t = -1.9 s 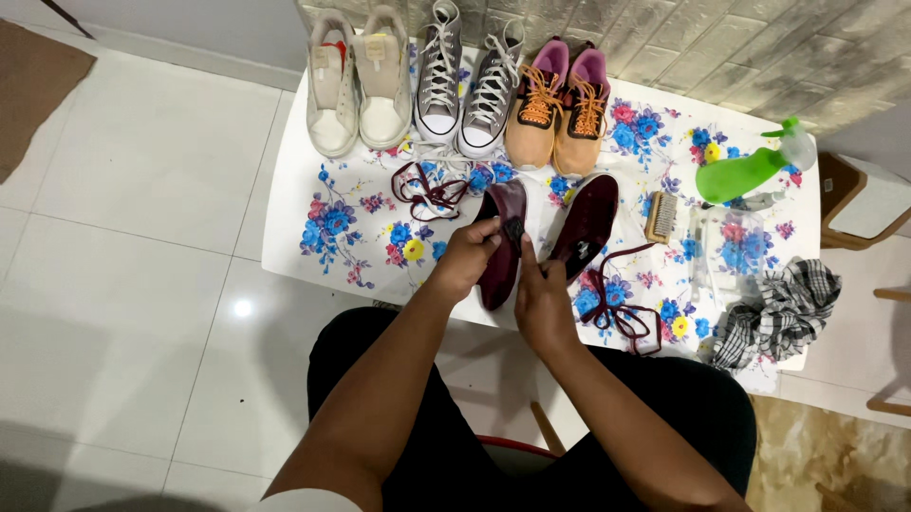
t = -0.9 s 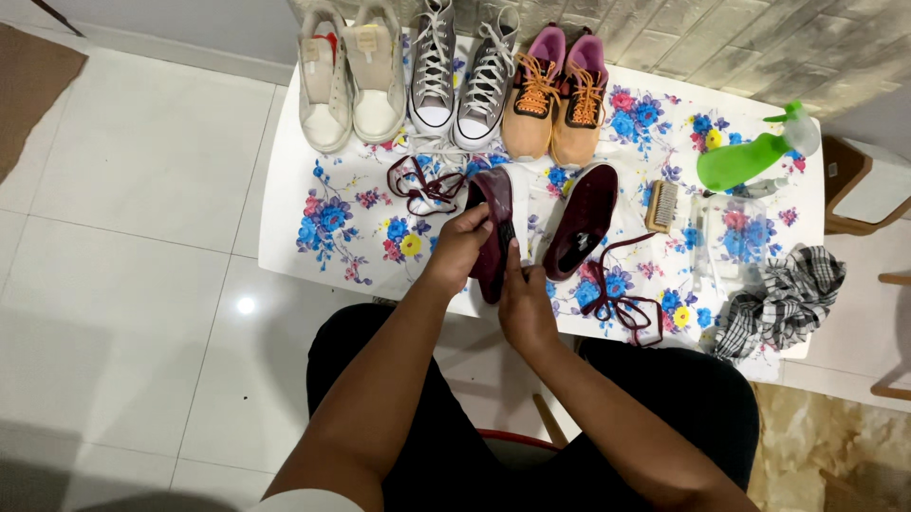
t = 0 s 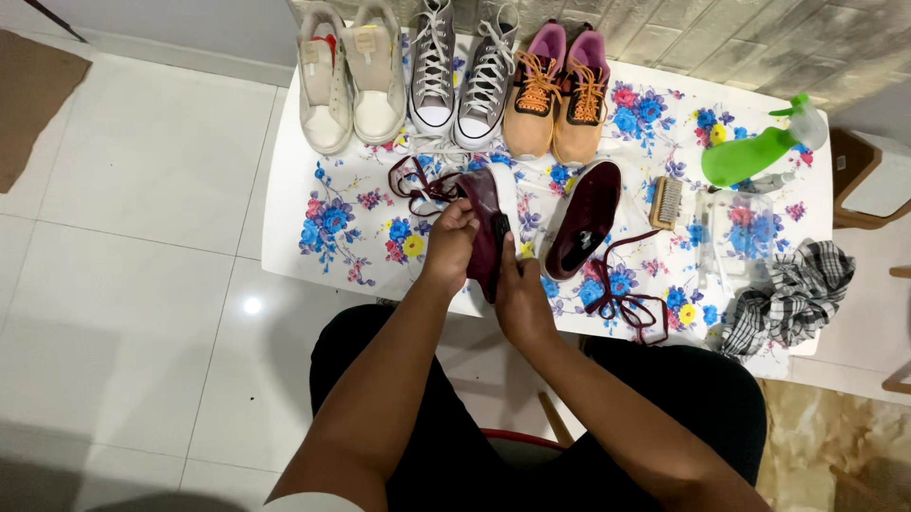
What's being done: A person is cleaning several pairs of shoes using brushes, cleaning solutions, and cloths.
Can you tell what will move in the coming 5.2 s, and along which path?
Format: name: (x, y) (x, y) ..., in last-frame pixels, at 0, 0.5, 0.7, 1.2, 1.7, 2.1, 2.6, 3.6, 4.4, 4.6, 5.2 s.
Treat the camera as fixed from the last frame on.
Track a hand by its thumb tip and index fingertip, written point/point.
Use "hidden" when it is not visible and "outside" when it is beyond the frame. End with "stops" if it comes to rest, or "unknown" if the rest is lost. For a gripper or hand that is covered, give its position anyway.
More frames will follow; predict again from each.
maroon sneaker with white sole: (491, 228) (490, 227) (494, 227) (499, 232) (495, 232) (497, 232) (502, 233) (504, 259) (518, 249) stops
small black brush: (503, 232) (503, 219) (507, 251) (495, 265) (503, 265) (505, 243) (510, 233) (766, 260) (715, 221) (720, 219) (753, 235)
left hand: (476, 222)/(484, 205) (478, 221)/(482, 206) (477, 219)/(482, 202) (477, 208)/(483, 199) (482, 203)/(493, 197) (478, 206)/(482, 199) (487, 196)/(496, 197) (498, 237)/(507, 212) (506, 213)/(504, 190) (503, 213)/(501, 193) (501, 215)/(498, 194)
right hand: (516, 282)/(504, 255) (508, 268)/(510, 230) (507, 299)/(514, 263) (516, 304)/(502, 272) (529, 293)/(506, 269) (530, 276)/(511, 248) (530, 268)/(516, 239) (776, 283)/(769, 268) (718, 268)/(722, 226) (722, 266)/(724, 225) (740, 277)/(759, 242)

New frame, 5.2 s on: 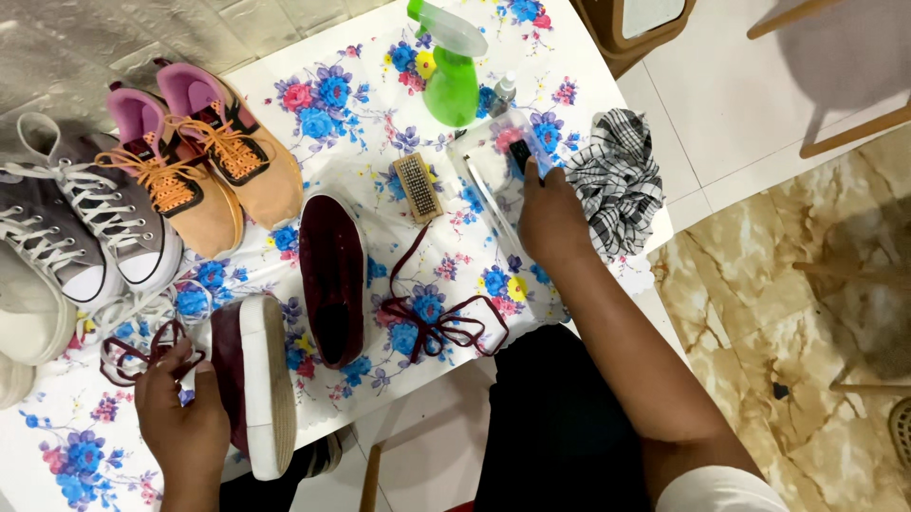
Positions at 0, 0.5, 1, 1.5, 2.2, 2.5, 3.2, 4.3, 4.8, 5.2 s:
maroon sneaker with white sole: (253, 381) (254, 382) (254, 382) (254, 383) (254, 383) (252, 383) (268, 367) (266, 378) (273, 366) (269, 373)
small black brush: (524, 158) (537, 186) (496, 187) (491, 181) (545, 175) (538, 183) (400, 256) (264, 365) (246, 414) (252, 375)
left hand: (201, 367)/(186, 342) (202, 367)/(193, 344) (202, 368)/(199, 346) (204, 366)/(201, 345) (199, 369)/(206, 356) (189, 379)/(200, 376) (228, 406)/(227, 365) (250, 389)/(251, 383) (257, 377)/(258, 369) (250, 381)/(255, 377)
right hand: (538, 213)/(536, 159) (541, 233)/(549, 190) (516, 225)/(509, 182) (525, 222)/(504, 180) (566, 194)/(543, 195) (559, 199)/(537, 203) (444, 277)/(419, 269) (288, 372)/(271, 357) (263, 409)/(250, 401) (272, 378)/(256, 369)

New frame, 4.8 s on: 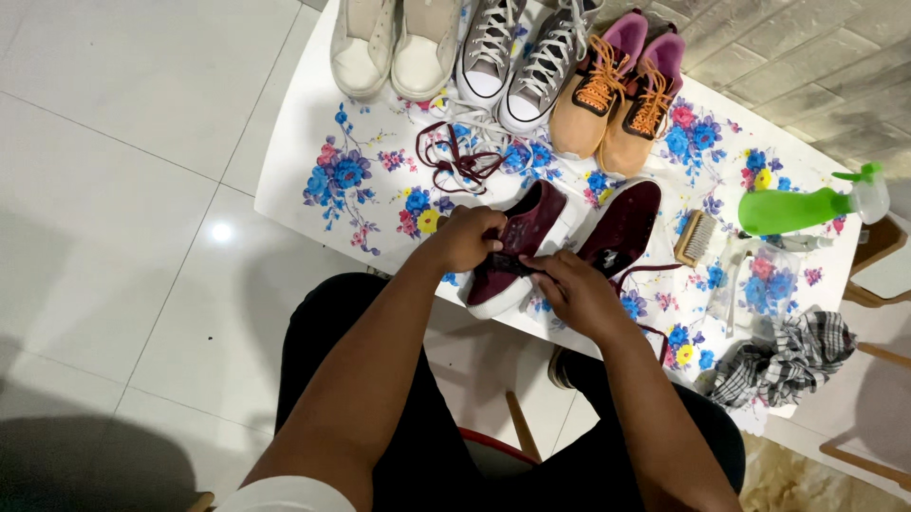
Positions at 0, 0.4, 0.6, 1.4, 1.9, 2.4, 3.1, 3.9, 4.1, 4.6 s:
small black brush: (515, 265) (540, 246) (513, 283) (506, 294) (535, 251) (518, 266) (543, 234) (530, 293) (551, 248) (523, 279)
right hand: (535, 273)/(525, 260) (554, 261)/(547, 246) (529, 297)/(523, 285) (526, 309)/(512, 299) (556, 265)/(545, 251) (536, 278)/(528, 268) (556, 251)/(550, 236) (546, 301)/(539, 288) (569, 267)/(562, 255) (549, 274)/(535, 275)

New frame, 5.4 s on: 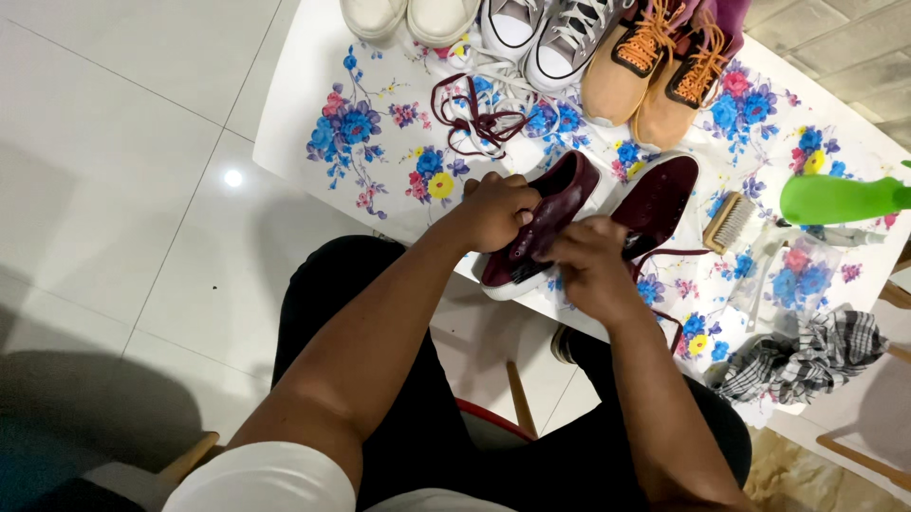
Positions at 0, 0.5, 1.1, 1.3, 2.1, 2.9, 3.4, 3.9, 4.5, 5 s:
maroon sneaker with white sole: (541, 223) (541, 223) (540, 223) (541, 223) (542, 225) (542, 226) (539, 226) (543, 223) (529, 192) (536, 195)
small black brush: (532, 266) (515, 272) (557, 228) (508, 267) (527, 248) (565, 236) (572, 233) (589, 233) (643, 211) (603, 191)
left hand: (529, 213)/(524, 222) (529, 215)/(521, 224) (528, 212)/(520, 221) (528, 213)/(521, 222) (522, 205)/(525, 221) (529, 208)/(529, 223) (528, 208)/(519, 220) (537, 199)/(528, 218) (512, 185)/(506, 195) (516, 204)/(516, 209)
right hand: (558, 249)/(540, 262) (545, 258)/(525, 270) (596, 222)/(574, 227) (540, 255)/(522, 264) (561, 249)/(547, 251) (591, 234)/(576, 234) (603, 240)/(586, 232) (617, 242)/(603, 231) (644, 237)/(655, 209) (602, 233)/(618, 197)

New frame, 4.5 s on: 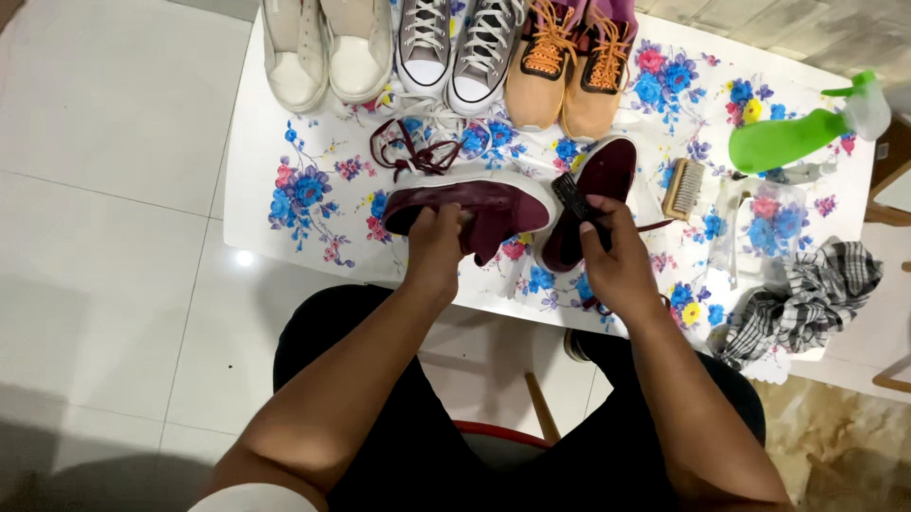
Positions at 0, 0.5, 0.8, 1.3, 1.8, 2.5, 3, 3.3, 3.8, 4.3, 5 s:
small black brush: (576, 202) (536, 193) (534, 186) (518, 208) (518, 198) (514, 194) (523, 167) (519, 203) (536, 198) (516, 201) (533, 196)
left hand: (453, 209)/(452, 218) (468, 224)/(468, 228) (466, 219)/(465, 224) (483, 195)/(464, 194) (482, 207)/(460, 208) (461, 207)/(456, 231) (463, 206)/(456, 224) stops
right hand: (583, 226)/(588, 198) (548, 231)/(550, 195) (544, 231)/(538, 197) (525, 259)/(523, 219) (520, 251)/(522, 208) (516, 249)/(520, 200) (521, 221)/(528, 172) (525, 255)/(527, 206) (539, 250)/(541, 204) (516, 258)/(519, 211) (537, 244)/(543, 202)

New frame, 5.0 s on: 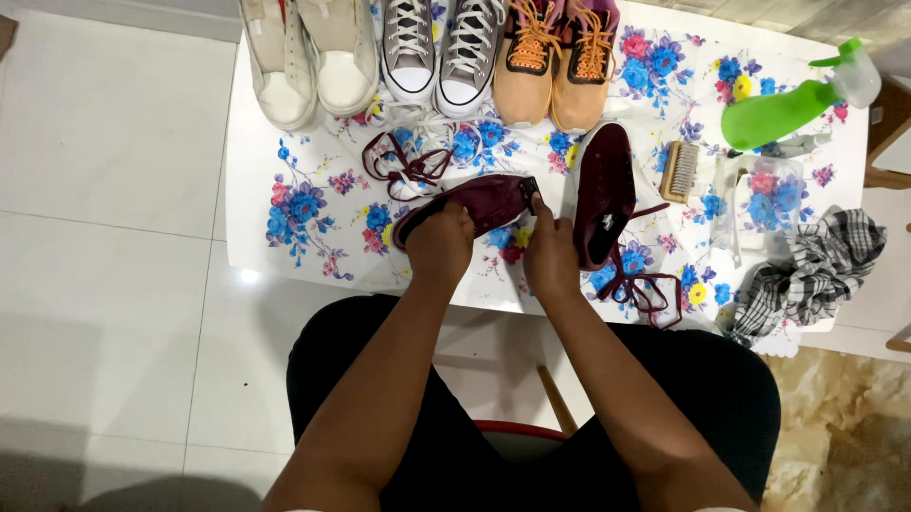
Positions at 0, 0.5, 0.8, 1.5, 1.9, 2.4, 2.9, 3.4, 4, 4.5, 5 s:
small black brush: (531, 192) (518, 210) (514, 163) (522, 193) (518, 177) (521, 198) (527, 190) (518, 199) (534, 184) (531, 188) (541, 193)
right hand: (539, 239)/(541, 197) (525, 259)/(522, 221) (522, 212)/(518, 174) (538, 247)/(527, 203) (530, 226)/(522, 185) (530, 250)/(524, 210) (540, 225)/(532, 193) (524, 247)/(519, 213) (537, 231)/(536, 198) (529, 238)/(532, 201) (530, 230)/(540, 201)

